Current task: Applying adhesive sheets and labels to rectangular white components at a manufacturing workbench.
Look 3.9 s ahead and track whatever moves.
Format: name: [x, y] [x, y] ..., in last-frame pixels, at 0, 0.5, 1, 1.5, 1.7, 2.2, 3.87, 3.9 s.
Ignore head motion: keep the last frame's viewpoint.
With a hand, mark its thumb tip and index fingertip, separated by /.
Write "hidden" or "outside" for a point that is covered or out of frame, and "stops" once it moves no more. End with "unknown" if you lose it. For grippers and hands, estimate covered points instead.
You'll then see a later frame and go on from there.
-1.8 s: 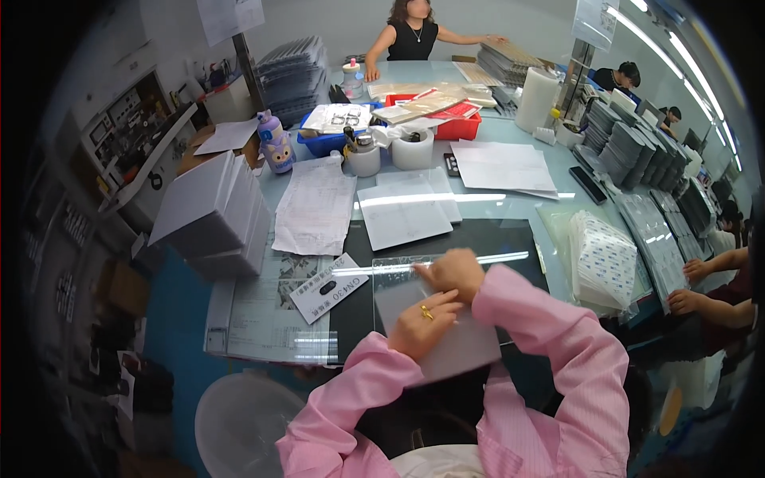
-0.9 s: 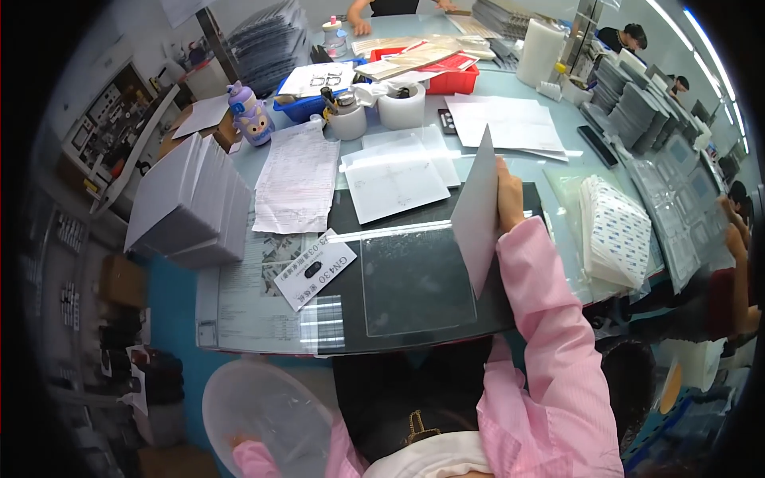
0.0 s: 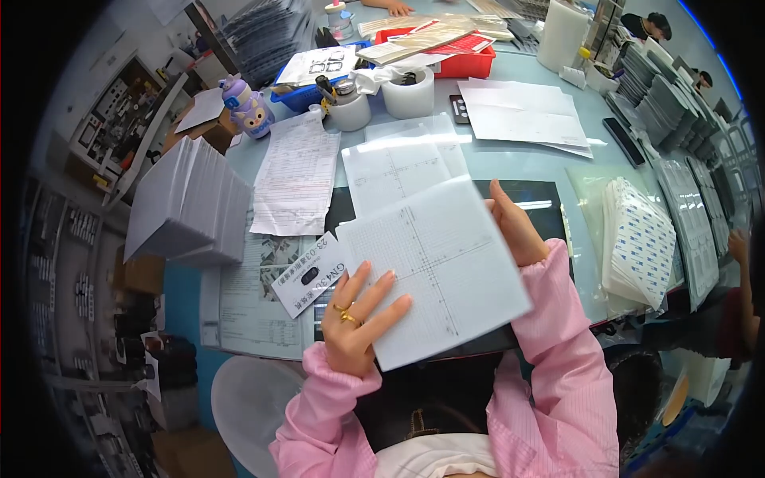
white square panel with printed grid: [433, 270] [412, 272] [412, 278] [412, 279] [412, 279] [413, 279] [389, 253] [389, 252]
left hand: [388, 315]/[404, 299] [350, 303]/[353, 284] [363, 310]/[362, 291] [365, 311]/[363, 292] [366, 311]/[364, 293] [365, 312]/[364, 293] [373, 311]/[361, 288] [373, 311]/[361, 288]
right hand: [495, 180]/[467, 215] [458, 219]/[451, 215] [457, 224]/[450, 219] [456, 222]/[450, 218] [456, 222]/[449, 218] [455, 222]/[449, 218] [450, 227]/[450, 212] [450, 227]/[450, 212]

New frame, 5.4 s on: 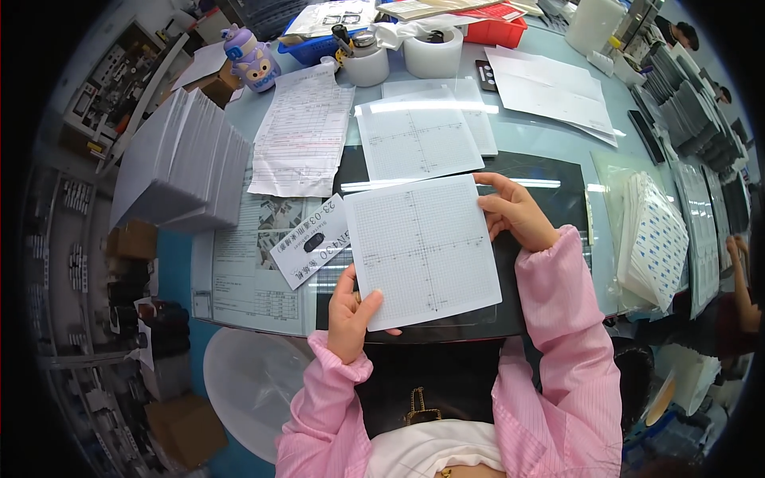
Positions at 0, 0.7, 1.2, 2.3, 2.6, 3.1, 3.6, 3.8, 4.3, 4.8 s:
white square panel with printed grid: [422, 250] [426, 254] [424, 252] [426, 254] [427, 254] [425, 256] [426, 254] [429, 253] [430, 252] [465, 260]
left hand: [378, 292]/[369, 262] [354, 280]/[370, 259] [357, 281]/[372, 261] [367, 286]/[378, 266] [373, 286]/[379, 263] [389, 299]/[382, 271] [382, 298]/[378, 274] [378, 299]/[372, 272] [375, 296]/[372, 271] [401, 286]/[421, 279]
right hand: [480, 198]/[470, 182] [481, 200]/[472, 185] [481, 199]/[473, 185] [491, 202]/[483, 185] [492, 201]/[484, 184] [494, 206]/[485, 187] [490, 205]/[480, 192] [492, 205]/[479, 192] [487, 202]/[479, 194] [504, 178]/[486, 169]

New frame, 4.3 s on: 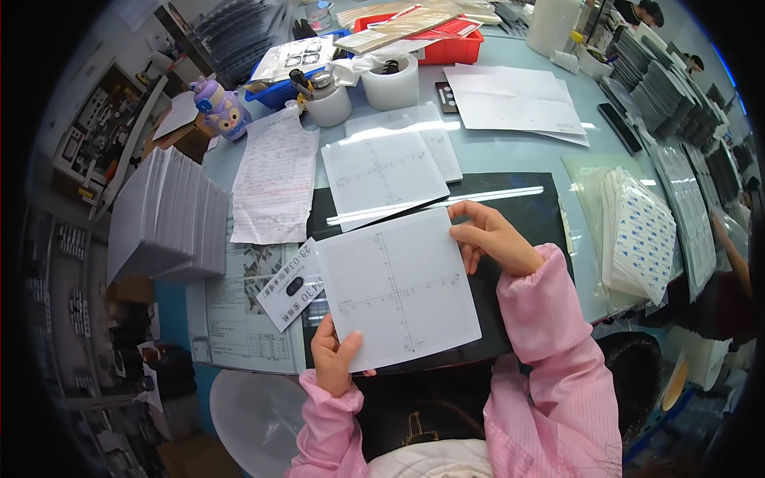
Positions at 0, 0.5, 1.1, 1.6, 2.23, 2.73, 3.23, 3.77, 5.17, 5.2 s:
white square panel with printed grid: [397, 289] [436, 285] [426, 280] [420, 293] [414, 291] [425, 295] [444, 316] stops
3M adhesive sheet: [641, 233] [641, 233] [641, 233] [641, 233] [644, 233] [649, 222] [516, 315] [533, 314] [425, 290] [433, 276]
left hand: [355, 332]/[352, 309] [376, 323]/[395, 313] [487, 390]/[493, 378] [437, 379]/[436, 342] [431, 382]/[454, 354] [448, 372]/[452, 343] [480, 390]/[482, 348] [451, 385]/[455, 347] [319, 327]/[351, 280] [335, 304]/[366, 262]
right hand: [452, 230]/[445, 223] [464, 205]/[447, 198] [461, 232]/[466, 241] [465, 243]/[474, 240] [625, 238]/[624, 235] [687, 229]/[688, 237] [474, 386]/[486, 370] [458, 401]/[473, 392] [578, 421]/[582, 418] [588, 429]/[590, 429]

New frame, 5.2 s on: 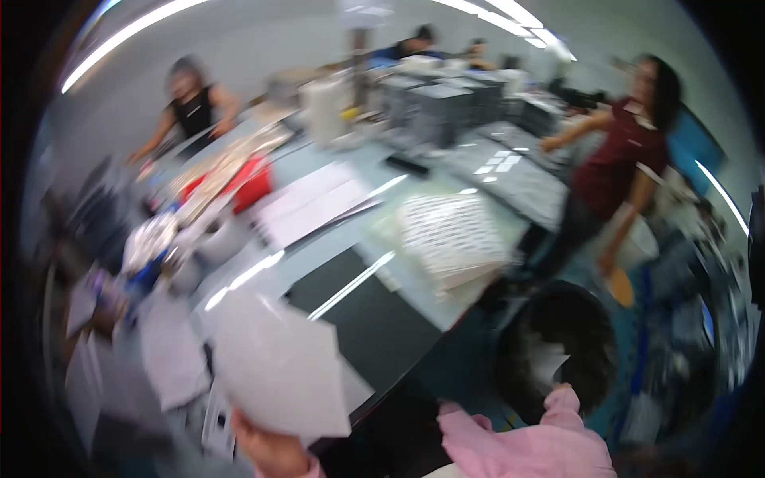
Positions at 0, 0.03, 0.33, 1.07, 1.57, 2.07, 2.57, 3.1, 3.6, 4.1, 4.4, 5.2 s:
3M adhesive sheet: [281, 364] [283, 355] [236, 368] [239, 386] [279, 369] [300, 376] [302, 379] [290, 387] stops
left hand: [234, 414]/[239, 378] [238, 398]/[244, 365] [233, 410]/[234, 388] [269, 428]/[222, 409] [297, 426]/[274, 412] [300, 455]/[294, 451] [315, 454]/[308, 450] stops
right hand: [556, 389]/[559, 384] [572, 385]/[575, 384] [533, 301]/[533, 300] [307, 354]/[310, 352] [321, 334]/[309, 318] [335, 345]/[325, 332] [336, 347]/[326, 336] stops

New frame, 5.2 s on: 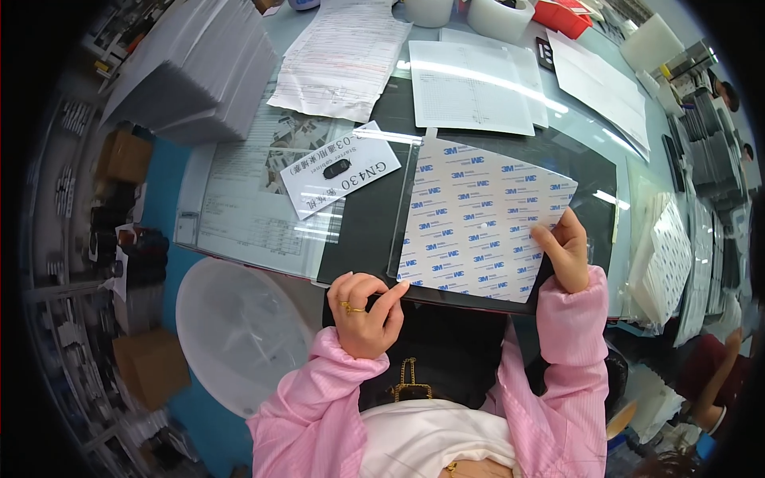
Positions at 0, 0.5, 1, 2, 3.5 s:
3M adhesive sheet: [480, 221] [481, 223] [474, 225] [460, 226] [474, 220]
white GN430 label card: [338, 168] [338, 168] [338, 168] [338, 168] [449, 300]
left hand: [390, 298]/[404, 286] [389, 300]/[404, 287] [393, 303]/[408, 288] [479, 319]/[498, 303] [433, 293]/[449, 281]

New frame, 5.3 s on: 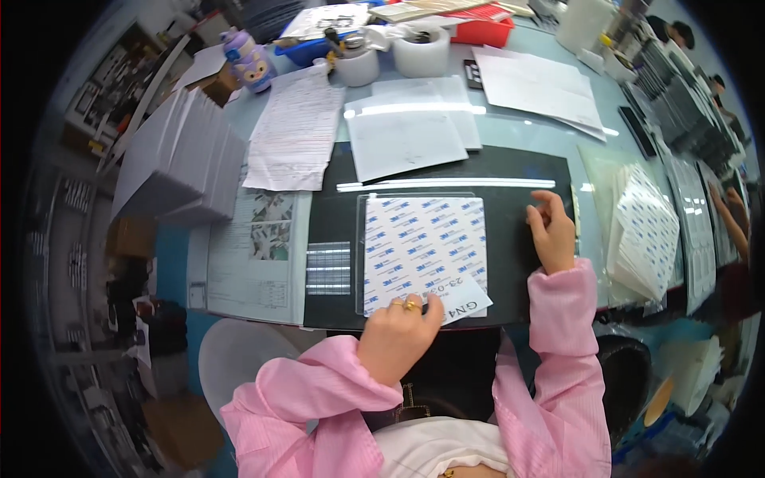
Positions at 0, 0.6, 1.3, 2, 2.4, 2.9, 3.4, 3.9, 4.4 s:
white square panel with printed grid: hidden hidden hidden hidden hidden hidden [430, 130] [403, 132] [420, 119]
3M adhesive sheet: [424, 253] [424, 253] [429, 255] [434, 255] [435, 254] [446, 251] hidden hidden hidden
white GN430 label card: [448, 301] [309, 229] [325, 257] stops
left hand: [422, 321]/[434, 302] [291, 256]/[295, 233] [467, 331]/[471, 289] [466, 327]/[465, 303] [477, 331]/[477, 281] [449, 322]/[464, 289] [360, 185]/[335, 148] [378, 188]/[356, 161] [388, 160]/[381, 141]
right hand: [533, 210]/[537, 197] [532, 208]/[533, 200] [523, 252]/[515, 229] [530, 246]/[528, 231] [533, 262]/[529, 240] [528, 270]/[518, 243] [480, 173]/[491, 148] [453, 143]/[463, 122] [453, 154]/[469, 124]

